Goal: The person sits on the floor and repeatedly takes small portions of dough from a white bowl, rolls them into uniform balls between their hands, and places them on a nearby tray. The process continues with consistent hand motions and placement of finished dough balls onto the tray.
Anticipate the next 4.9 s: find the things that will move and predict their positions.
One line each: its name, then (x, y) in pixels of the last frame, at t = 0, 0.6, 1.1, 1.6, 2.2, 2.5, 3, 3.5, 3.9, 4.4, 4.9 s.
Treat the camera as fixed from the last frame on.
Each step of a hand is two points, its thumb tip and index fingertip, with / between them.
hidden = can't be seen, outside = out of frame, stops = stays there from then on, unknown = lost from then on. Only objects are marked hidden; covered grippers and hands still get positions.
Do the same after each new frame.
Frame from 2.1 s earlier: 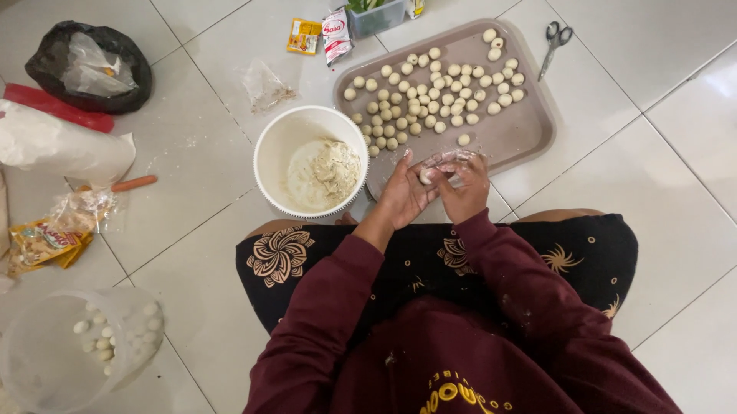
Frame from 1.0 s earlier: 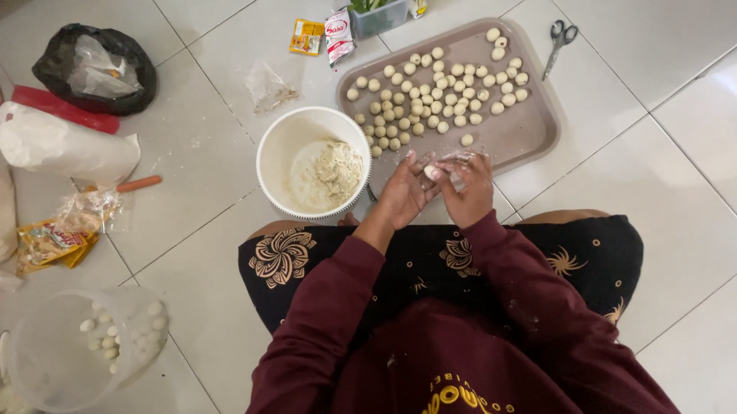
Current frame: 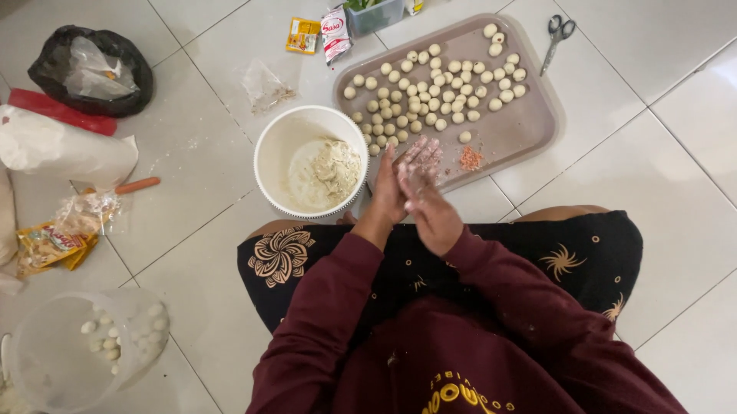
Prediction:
right hand: (408, 200)/(398, 185) (402, 214)/(407, 169) (403, 212)/(407, 167) (417, 191)/(410, 174) (421, 178)/(421, 177) (419, 181)/(422, 173) (419, 186)/(414, 176) (416, 189)/(413, 175) (421, 190)/(406, 176) (418, 190)/(418, 163) (423, 193)/(418, 170)

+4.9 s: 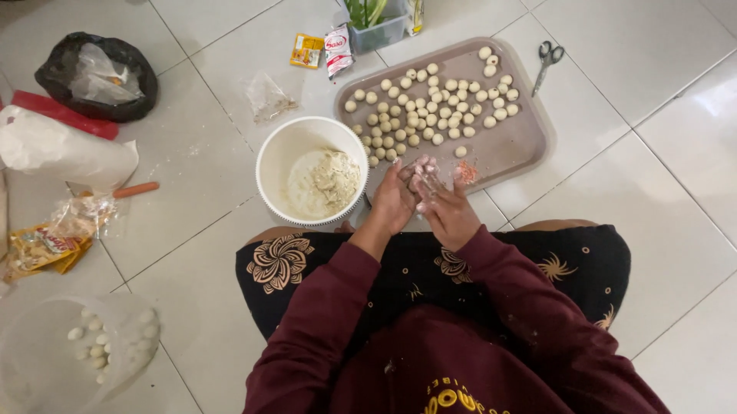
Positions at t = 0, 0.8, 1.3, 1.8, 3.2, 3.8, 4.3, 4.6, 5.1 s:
right hand: (420, 202)/(416, 179) (413, 202)/(417, 190) (411, 210)/(419, 168) (411, 217)/(412, 177) (413, 205)/(408, 182) (411, 204)/(407, 191) (415, 201)/(415, 173) (427, 189)/(423, 172) (412, 198)/(408, 187)

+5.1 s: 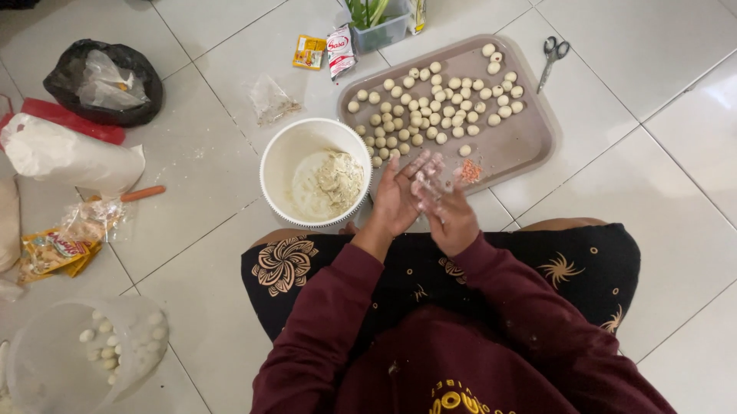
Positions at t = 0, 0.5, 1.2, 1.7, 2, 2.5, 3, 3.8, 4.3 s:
small pale dough ball: (417, 187) (418, 183) (417, 183) (420, 195) (421, 184) (408, 183) (415, 181) (429, 187) (435, 187)
left hand: (394, 156)/(431, 154) (402, 157)/(433, 154) (407, 165)/(428, 168) (404, 163)/(434, 167) (405, 158)/(437, 159) (393, 156)/(418, 157) (407, 160)/(420, 169) (423, 172)/(440, 173) (422, 167)/(444, 171)
right hand: (417, 202)/(413, 191) (438, 195)/(432, 181) (420, 195)/(417, 174) (429, 193)/(429, 184) (422, 197)/(423, 182) (421, 198)/(414, 180) (418, 202)/(414, 178) (429, 191)/(433, 185) (431, 191)/(437, 183)

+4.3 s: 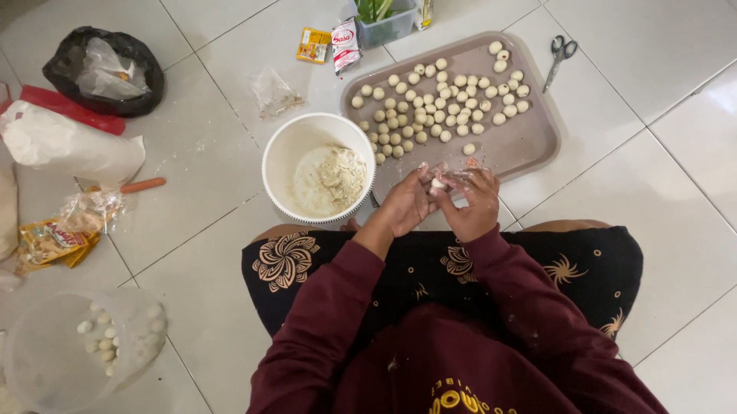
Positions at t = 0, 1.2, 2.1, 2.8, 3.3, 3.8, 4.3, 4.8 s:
left hand: (425, 164)/(447, 168) (413, 158)/(433, 161) (417, 160)/(444, 164) (417, 162)/(439, 161) (407, 158)/(441, 159) (404, 152)/(434, 152) (390, 157)/(426, 152) (406, 159)/(436, 167)
right hand: (434, 188)/(440, 180) (431, 191)/(440, 180) (434, 190)/(438, 183) (434, 187)/(441, 181) (434, 190)/(429, 179) (431, 195)/(427, 182) (405, 232)/(407, 192) (417, 214)/(431, 169)

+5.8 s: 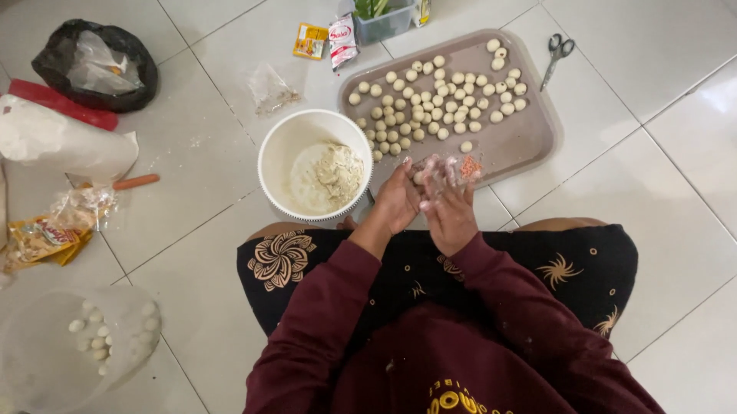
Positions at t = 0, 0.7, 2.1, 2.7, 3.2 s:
small pale dough ball: (419, 177) (430, 192) hidden hidden hidden
right hand: (423, 202)/(425, 174) (425, 197)/(431, 185) (426, 197)/(425, 177) (411, 212)/(415, 177) (414, 209)/(411, 181)

